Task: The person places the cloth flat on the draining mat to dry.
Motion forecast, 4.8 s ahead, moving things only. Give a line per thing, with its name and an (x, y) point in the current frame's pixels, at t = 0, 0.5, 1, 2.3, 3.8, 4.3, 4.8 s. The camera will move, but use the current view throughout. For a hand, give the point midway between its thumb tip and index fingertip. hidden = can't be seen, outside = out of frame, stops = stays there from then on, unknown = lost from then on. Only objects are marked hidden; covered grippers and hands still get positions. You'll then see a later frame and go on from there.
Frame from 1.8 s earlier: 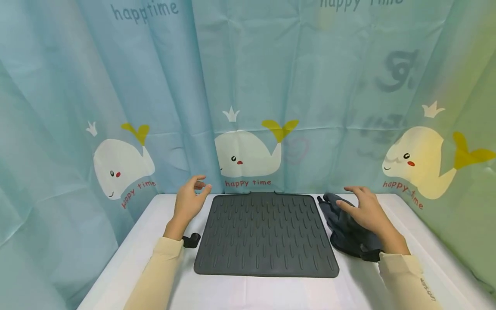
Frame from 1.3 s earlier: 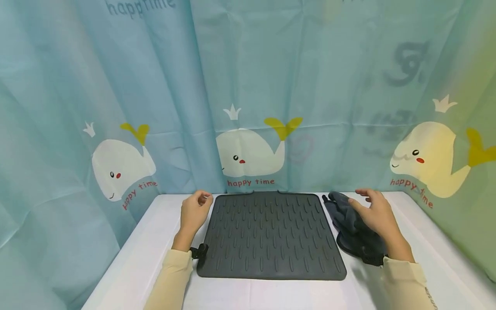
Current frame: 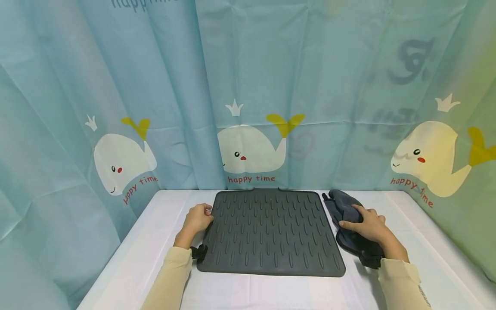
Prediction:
dark gray and yellow cloth: (349, 220) (349, 221) (349, 222) (350, 210) (314, 206) (301, 208) (289, 211)
right hand: (349, 214) (351, 217) (356, 217) (357, 193) (321, 189) (307, 193) (297, 195)

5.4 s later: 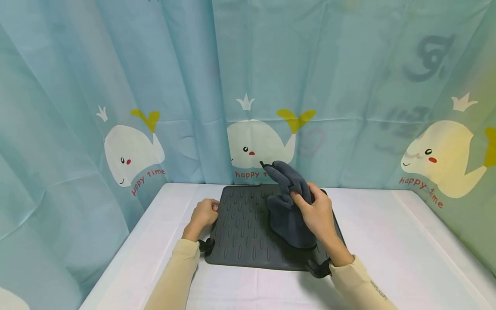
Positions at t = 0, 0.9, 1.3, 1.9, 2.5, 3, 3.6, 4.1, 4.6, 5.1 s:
dark gray and yellow cloth: (288, 207) (278, 215) (279, 218) (280, 219) (282, 219) (282, 219) (284, 217) (282, 213) stops
left hand: (215, 209) (216, 209) (216, 209) (218, 208) (246, 220) (267, 235) (270, 235) (272, 238) (271, 235) (259, 212)
right hand: (294, 190) (283, 195) (284, 200) (285, 203) (301, 223) (306, 237) (304, 244) (304, 228) (305, 224) (308, 225)

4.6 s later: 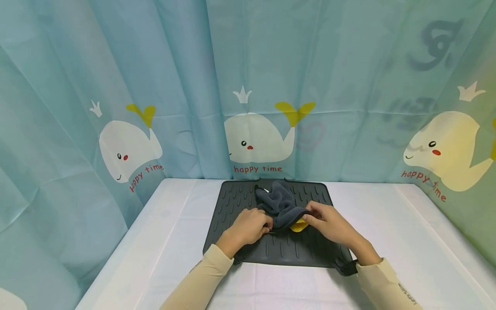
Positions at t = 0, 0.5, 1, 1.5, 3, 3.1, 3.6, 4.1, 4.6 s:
dark gray and yellow cloth: (281, 208) (282, 207) (278, 204) (278, 202) (277, 213) (277, 214) (276, 218) (276, 221) (276, 224)
left hand: (270, 231) (257, 208) (247, 200) (241, 205) (228, 223) (228, 225) (225, 236) (229, 238) (229, 242)
right hand: (304, 220) (307, 221) (316, 222) (321, 209) (321, 234) (321, 236) (322, 244) (320, 245) (319, 251)

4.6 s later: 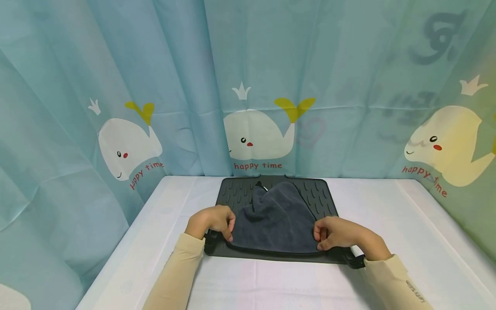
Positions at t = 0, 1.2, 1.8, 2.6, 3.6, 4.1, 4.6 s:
left hand: (230, 239) (238, 195) (246, 185) (256, 189) (255, 189) (250, 183) (244, 179)
right hand: (319, 247) (316, 214) (305, 189) (299, 193) (298, 196) (304, 192) (307, 192)

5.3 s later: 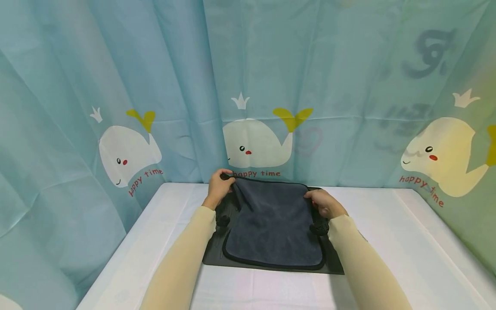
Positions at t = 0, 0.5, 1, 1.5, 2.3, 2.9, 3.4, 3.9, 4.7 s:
left hand: (233, 176) (233, 184) (236, 190) (236, 193) (236, 195) (235, 196) (235, 209) (235, 228) (230, 236)
right hand: (307, 198) (307, 197) (309, 198) (310, 198) (312, 199) (310, 198) (315, 203) (313, 231) (319, 244)

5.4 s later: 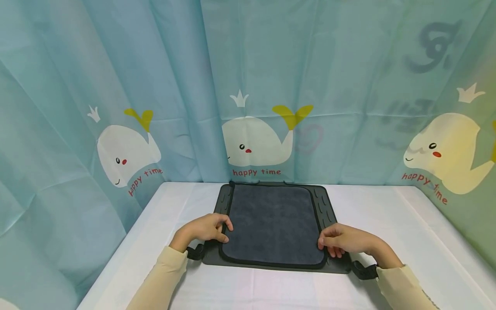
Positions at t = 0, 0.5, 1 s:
right hand: (321, 248) (312, 240) (314, 241)

